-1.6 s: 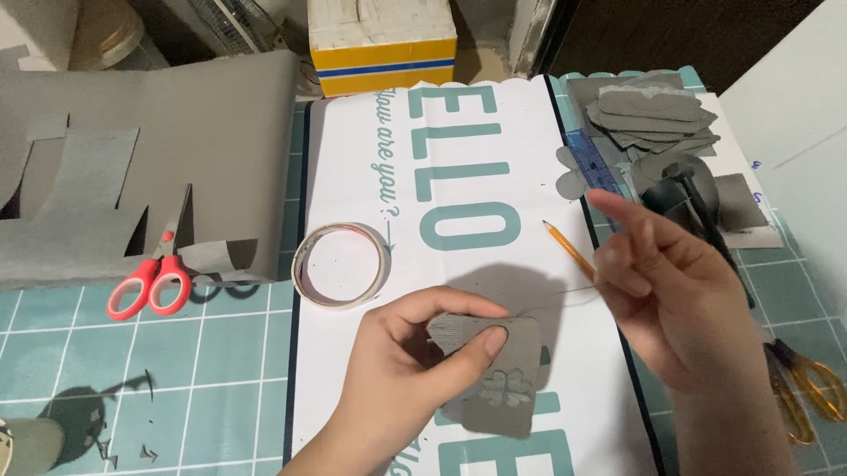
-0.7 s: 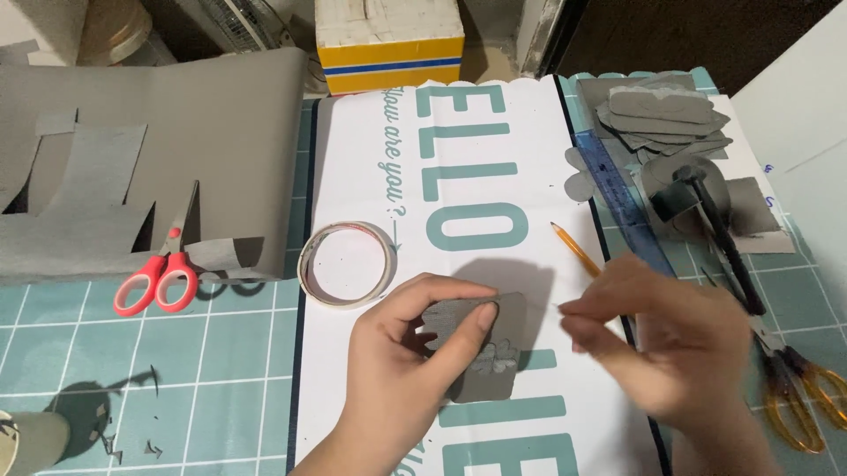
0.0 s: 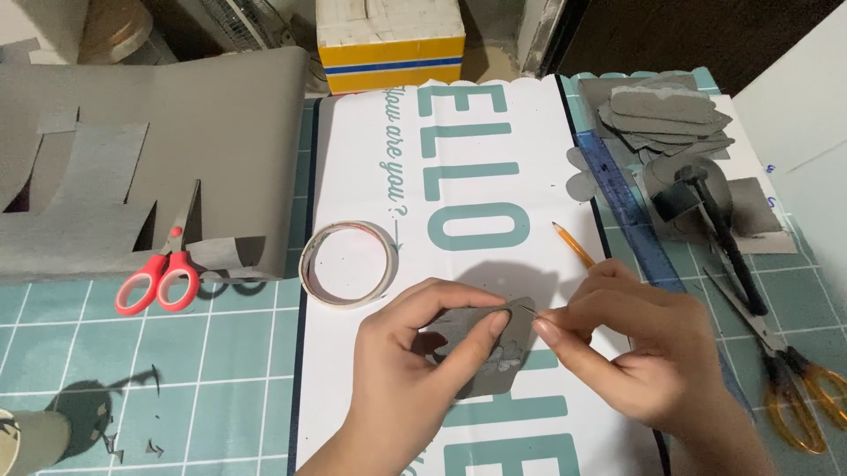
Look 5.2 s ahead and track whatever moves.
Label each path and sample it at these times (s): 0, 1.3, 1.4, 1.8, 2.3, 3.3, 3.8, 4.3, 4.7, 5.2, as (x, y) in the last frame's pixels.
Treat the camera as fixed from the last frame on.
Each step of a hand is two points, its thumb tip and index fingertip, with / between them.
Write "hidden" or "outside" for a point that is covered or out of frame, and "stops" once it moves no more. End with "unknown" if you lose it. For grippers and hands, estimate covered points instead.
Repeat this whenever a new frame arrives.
gray scalloped leather piece with clover motif: (492, 349) (452, 395) (450, 395) (456, 400) (462, 398) (501, 376) (495, 375) (492, 369) (496, 376) (507, 379)
sewing needle with thread: (527, 311) (530, 328) (530, 330) (503, 329) (504, 325) (540, 338) (530, 326) (522, 313) (531, 310) (552, 322)
left hand: (498, 317)/(503, 311) (479, 305)/(499, 317) (484, 316)/(490, 321) (493, 322)/(499, 334) (490, 312)/(505, 336) (544, 373)/(537, 317) (533, 360)/(525, 299) (513, 336)/(520, 291) (510, 324)/(512, 299) (517, 330)/(505, 272)
right hand: (542, 325)/(556, 333) (567, 318)/(550, 277) (552, 325)/(558, 316) (519, 330)/(518, 332) (520, 329)/(525, 328) (545, 341)/(557, 347) (542, 332)/(540, 329) (532, 317)/(533, 312) (557, 317)/(559, 308) (558, 327)/(576, 329)

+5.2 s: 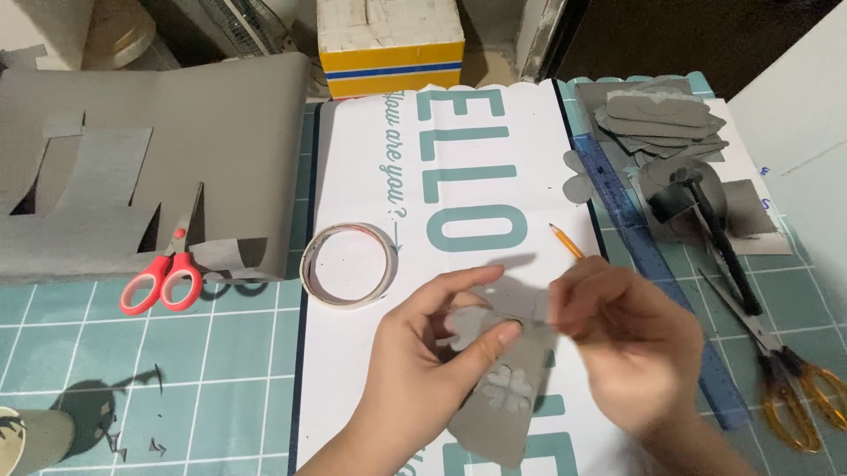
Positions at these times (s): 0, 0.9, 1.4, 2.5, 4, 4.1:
gray scalloped leather piece with clover motif: (503, 378) (487, 332) (493, 342) (491, 324) stops
sewing needle with thread: (547, 323) (550, 315) (521, 308) (519, 312) (524, 327) (526, 325)
left hand: (512, 330)/(501, 274) (484, 300)/(492, 285) (489, 308)/(496, 294) (480, 332)/(503, 317) (494, 331)/(511, 325) (496, 332)/(514, 327)
right hand: (553, 327)/(571, 329) (583, 295)/(556, 279) (537, 322)/(555, 321) (533, 318)/(543, 337) (531, 323)/(543, 332) (537, 317)/(545, 319)

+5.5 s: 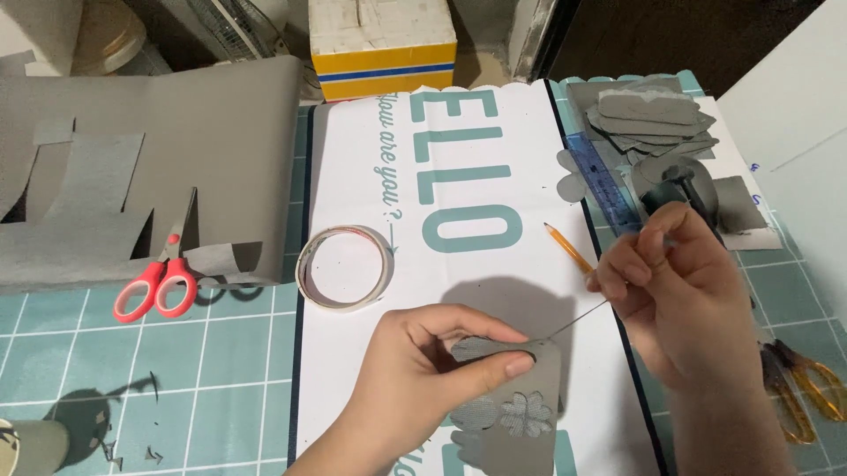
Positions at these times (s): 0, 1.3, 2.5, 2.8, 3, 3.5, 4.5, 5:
gray scalloped leather piece with clover motif: (512, 406) (491, 358) (489, 326) (481, 343) (484, 340) (468, 386) (455, 401) (472, 394)
sewing needle with thread: (602, 303) (535, 307) (519, 313) (525, 317) (548, 312) (519, 341) (499, 345) (513, 325)
left hand: (528, 364)/(523, 343) (500, 322)/(501, 310) (497, 342)/(509, 324) (499, 325)/(499, 315) (489, 314)/(486, 302) (471, 312)/(485, 335) (484, 333)/(503, 350) (486, 313)/(481, 331)
right hand: (628, 272)/(656, 261) (550, 321)/(560, 309) (537, 321)/(542, 324) (542, 332)/(552, 345) (567, 309)/(569, 319) (532, 348)/(538, 344) (521, 355)/(526, 355) (538, 326)/(534, 334)

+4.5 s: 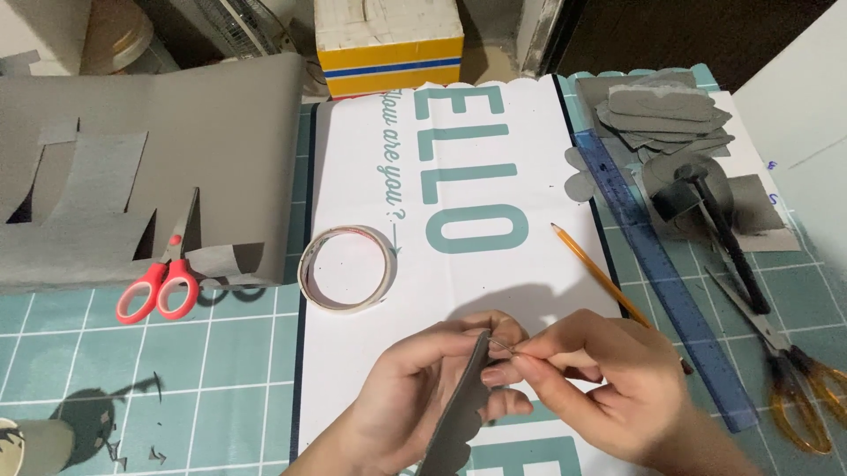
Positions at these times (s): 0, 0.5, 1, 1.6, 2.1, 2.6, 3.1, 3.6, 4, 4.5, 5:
gray scalloped leather piece with clover motif: (459, 407) (477, 400) (482, 402) (500, 393) (510, 375) (484, 328) (496, 329) (498, 334) (490, 335) (484, 333) (493, 336)
sewing needle with thread: (504, 349) (520, 329) (511, 321) (510, 319) (649, 287) (625, 297) (535, 309) (529, 313) (523, 312) stops
left hand: (489, 337)/(508, 355) (491, 317)/(486, 335) (489, 316)/(484, 331) (499, 311)/(497, 329) (512, 328)/(507, 324) (473, 298)/(476, 295) (486, 304)/(495, 294) (502, 321)/(503, 312) (503, 322)/(508, 312) (494, 320)/(505, 312) (484, 323)/(493, 316)
right hand: (527, 361)/(532, 361) (545, 330)/(541, 339) (536, 336)/(533, 324) (522, 324)/(516, 317) (650, 282)/(647, 288) (677, 267)/(679, 277) (566, 321)/(549, 287) (543, 319)/(557, 323) (539, 318)/(552, 325) (533, 319)/(545, 329) (534, 322)/(537, 326)

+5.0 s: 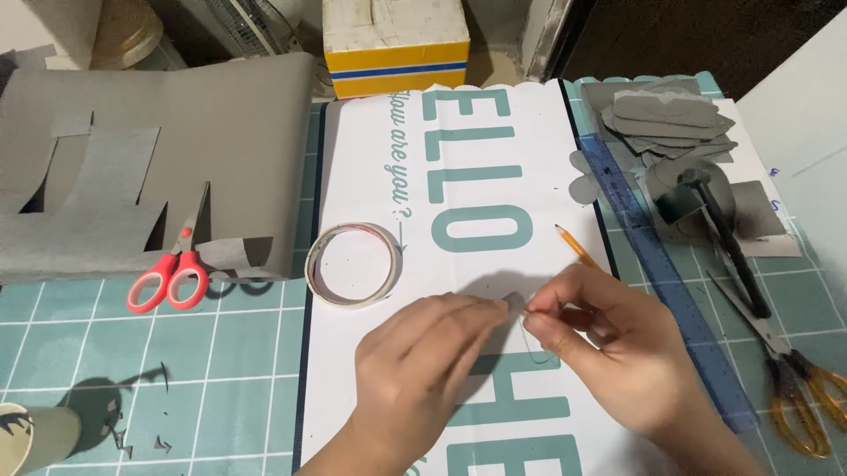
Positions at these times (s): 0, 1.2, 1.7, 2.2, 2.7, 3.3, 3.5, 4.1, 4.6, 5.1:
gray scalloped leather piece with clover motif: (496, 331) (526, 370) (529, 401) (501, 357) (496, 349) (493, 334) (481, 334) (448, 399) (459, 390) (477, 393)
sewing needle with thread: (523, 315) (588, 298) (636, 292) (546, 303) (531, 312) (529, 315) (538, 318) (509, 344) (514, 343) (521, 327)
left hand: (488, 318)/(497, 311) (532, 350)/(529, 341) (527, 350)/(526, 345) (498, 311)/(499, 308) (499, 316)/(498, 304) (509, 335)/(513, 325) (489, 303)/(490, 299) (491, 320)/(523, 346) (499, 318)/(525, 336) (504, 316)/(504, 324)
right hand: (535, 320)/(539, 325) (634, 256)/(631, 268) (690, 236)/(681, 251) (569, 323)/(567, 313) (555, 336)/(556, 331) (547, 335)/(554, 346) (559, 339)/(566, 342) (531, 357)/(518, 352) (536, 356)/(534, 359) (542, 344)/(535, 342)

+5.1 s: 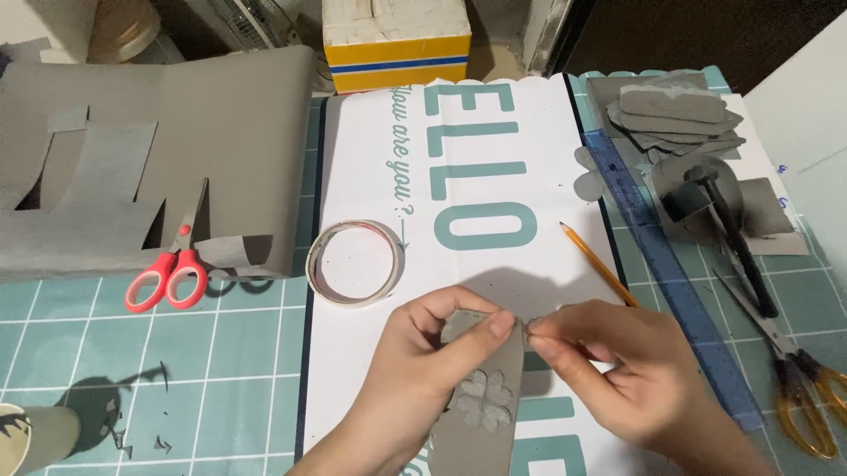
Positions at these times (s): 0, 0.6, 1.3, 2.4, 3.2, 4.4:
gray scalloped leather piece with clover motif: (482, 397) (493, 388) (517, 354) (519, 328) (533, 306) (519, 298)
sewing needle with thread: (527, 328) (521, 311) hidden (534, 315) (536, 315) (560, 307)
left hand: (509, 318)/(510, 325) (509, 314)/(507, 318) (509, 313)/(510, 317) (508, 327)/(503, 312) (517, 337)/(522, 333) (483, 301)/(476, 292)
right hand: (548, 346)/(541, 343) (544, 319)/(541, 313) (662, 299)/(675, 309) (558, 324)/(561, 321) (551, 320)/(555, 323) (602, 305)/(586, 303)

